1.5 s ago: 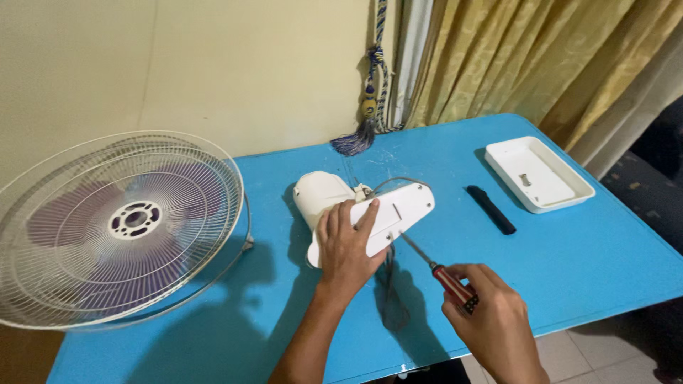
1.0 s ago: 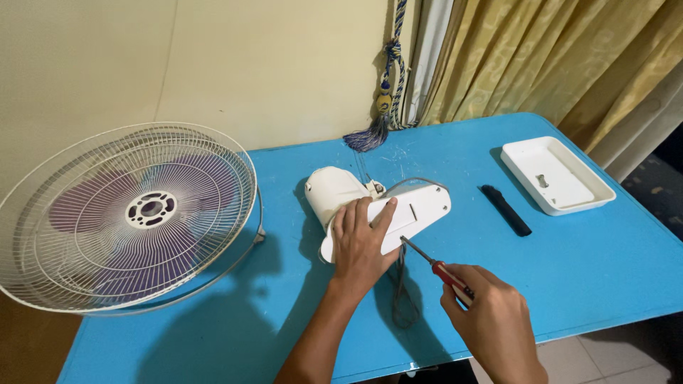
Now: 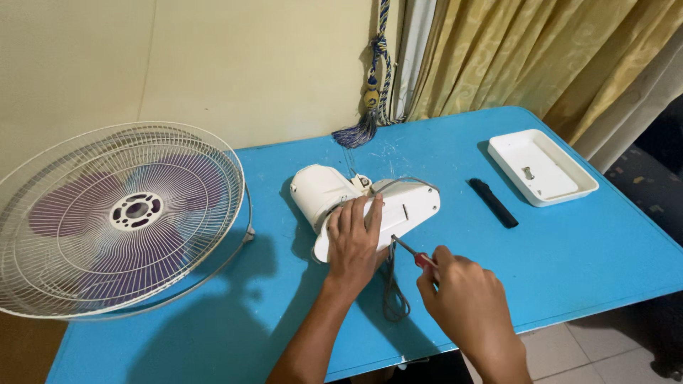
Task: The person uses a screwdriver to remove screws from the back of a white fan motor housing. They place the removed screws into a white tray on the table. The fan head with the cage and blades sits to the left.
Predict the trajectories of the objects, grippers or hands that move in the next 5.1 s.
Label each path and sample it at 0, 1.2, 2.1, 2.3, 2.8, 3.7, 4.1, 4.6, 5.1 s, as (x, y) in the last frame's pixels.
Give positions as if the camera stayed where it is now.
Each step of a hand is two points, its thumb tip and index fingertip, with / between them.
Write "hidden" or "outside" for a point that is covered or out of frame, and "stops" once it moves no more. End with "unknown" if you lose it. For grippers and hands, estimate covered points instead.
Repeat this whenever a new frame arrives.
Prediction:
right hand: (424, 266)/(439, 273) (423, 256)/(445, 273) (414, 257)/(442, 239) (424, 256)/(448, 271) (425, 262)/(450, 272) (436, 267)/(440, 255) (427, 259)/(454, 276) (432, 268)/(456, 288) (418, 260)/(454, 237)

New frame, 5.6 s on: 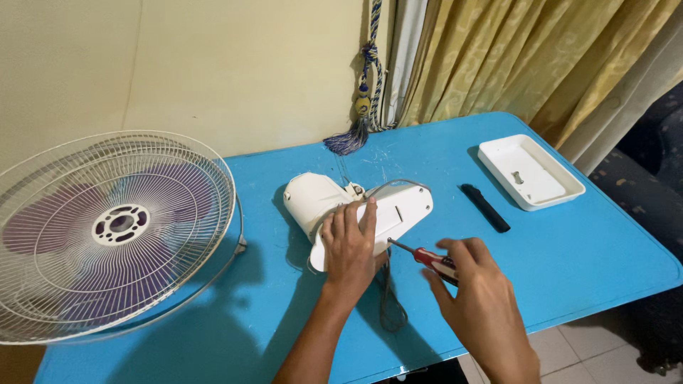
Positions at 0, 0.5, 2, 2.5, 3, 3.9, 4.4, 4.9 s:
right hand: (427, 269)/(440, 246) (431, 275)/(434, 259) (419, 257)/(451, 234) (423, 274)/(444, 241) (431, 272)/(437, 257) (421, 265)/(457, 238) (422, 280)/(448, 237) (436, 276)/(440, 254)

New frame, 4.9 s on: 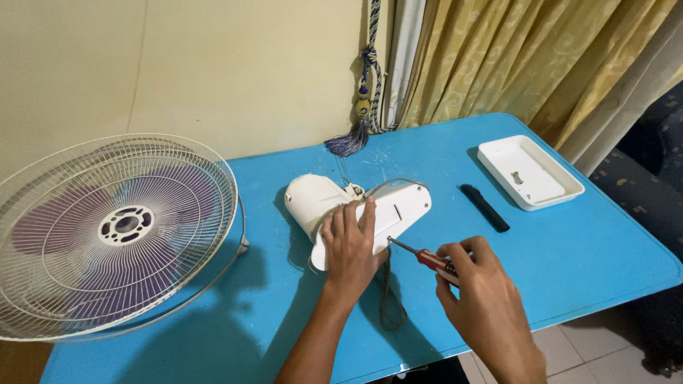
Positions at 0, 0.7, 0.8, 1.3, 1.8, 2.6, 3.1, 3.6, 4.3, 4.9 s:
red-handled screwdriver: (429, 258) (432, 256) (432, 255) (432, 256) (436, 257) (438, 245) (458, 253) (443, 259) (453, 268) (453, 268)
small metal screw: (390, 239) (390, 238) (389, 237) (388, 239) (384, 235) hidden hidden (430, 290) (427, 291) (424, 291)
left hand: (383, 251)/(369, 200) (384, 249)/(369, 198) (385, 250)/(369, 197) (391, 245)/(371, 199) (392, 243)/(369, 199) (383, 236)/(374, 216) (387, 239)/(375, 215) (387, 247)/(374, 214) stops
right hand: (435, 274)/(439, 253) (436, 267)/(452, 262) (437, 267)/(451, 258) (438, 267)/(452, 263) (444, 262)/(457, 256) (451, 253)/(452, 250) (464, 261)/(472, 255) (446, 270)/(454, 263) (428, 305)/(433, 290) (425, 294)/(428, 287)

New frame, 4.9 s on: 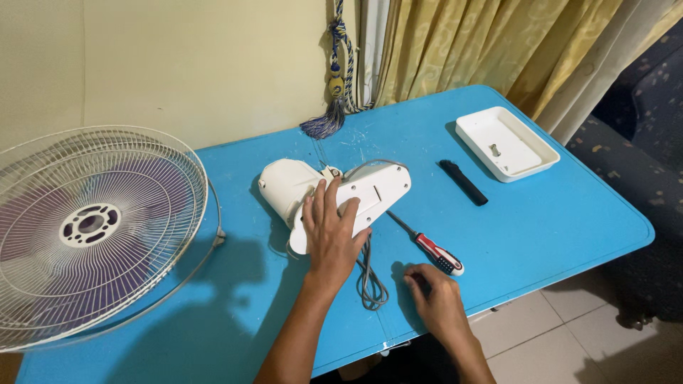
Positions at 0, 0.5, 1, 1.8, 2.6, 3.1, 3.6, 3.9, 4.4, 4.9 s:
white fan motor housing with base: (332, 201) (330, 206) (331, 206) (324, 215) stops
white plastic tray: (507, 143) (507, 143) (507, 143) (507, 143) (507, 143) (507, 144) (509, 156) (506, 177) (496, 204) (497, 208)
black stick-shaped tool: (463, 182) (463, 182) (463, 182) (463, 182) (463, 182) (463, 182) (463, 182) (463, 182) (439, 199) (434, 201)
small metal screw: (407, 276) (419, 256) (426, 247) (442, 230) (499, 180) (496, 180) (490, 202) (487, 216) (480, 243) (480, 243)
left hand: (368, 235)/(356, 202) (364, 231)/(369, 213) (377, 236)/(387, 220) (440, 231)/(439, 228) (497, 179)/(498, 175) (489, 181)/(495, 173) (486, 192)/(494, 186) (482, 216)/(492, 209) (472, 247)/(481, 239) (460, 251)/(472, 231)
right hand: (407, 279)/(409, 272) (419, 261)/(421, 256) (424, 254)/(427, 245) (446, 233)/(449, 228) (511, 182)/(513, 179) (507, 177)/(507, 172) (501, 201)/(503, 195) (495, 224)/(498, 219) (484, 257)/(490, 252) (486, 257)/(496, 245)

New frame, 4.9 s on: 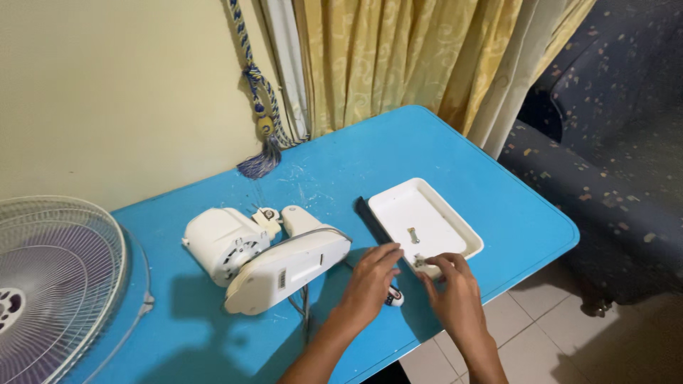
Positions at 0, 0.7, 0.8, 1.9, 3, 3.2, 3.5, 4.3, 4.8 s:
white fan motor housing with base: (266, 257) (265, 253) (265, 253) (256, 257) stops
red-handled screwdriver: (391, 294) (360, 272) (360, 273) (355, 290) (341, 291) (341, 290) (338, 285) (327, 282) (319, 276)
left hand: (393, 273)/(401, 252) (313, 256)/(319, 243) (311, 255)/(316, 240) (293, 288)/(283, 245) (291, 283)/(285, 234) (293, 278)/(285, 235) (295, 275)/(289, 237) (303, 273)/(288, 224) (304, 271)/(286, 225)
right hand: (419, 275)/(428, 261) (358, 282)/(357, 265) (358, 282)/(358, 268) (347, 293)/(348, 279) (336, 310)/(333, 278) (338, 301)/(336, 277) (333, 292)/(345, 279) (323, 289)/(335, 276) (317, 294)/(319, 271)

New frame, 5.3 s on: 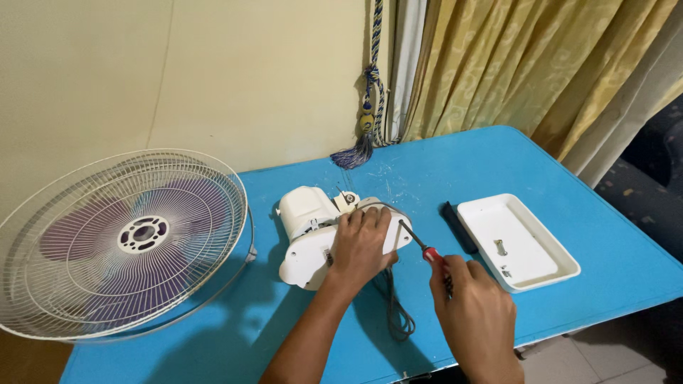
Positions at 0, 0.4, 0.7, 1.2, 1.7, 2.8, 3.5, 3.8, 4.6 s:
right hand: (433, 264)/(447, 270) (423, 271)/(446, 260) (433, 280)/(435, 254) (433, 278)/(441, 261) (431, 277)/(440, 263) (436, 277)/(444, 263) (430, 276)/(456, 248) (442, 273)/(456, 269) (437, 281)/(443, 254)

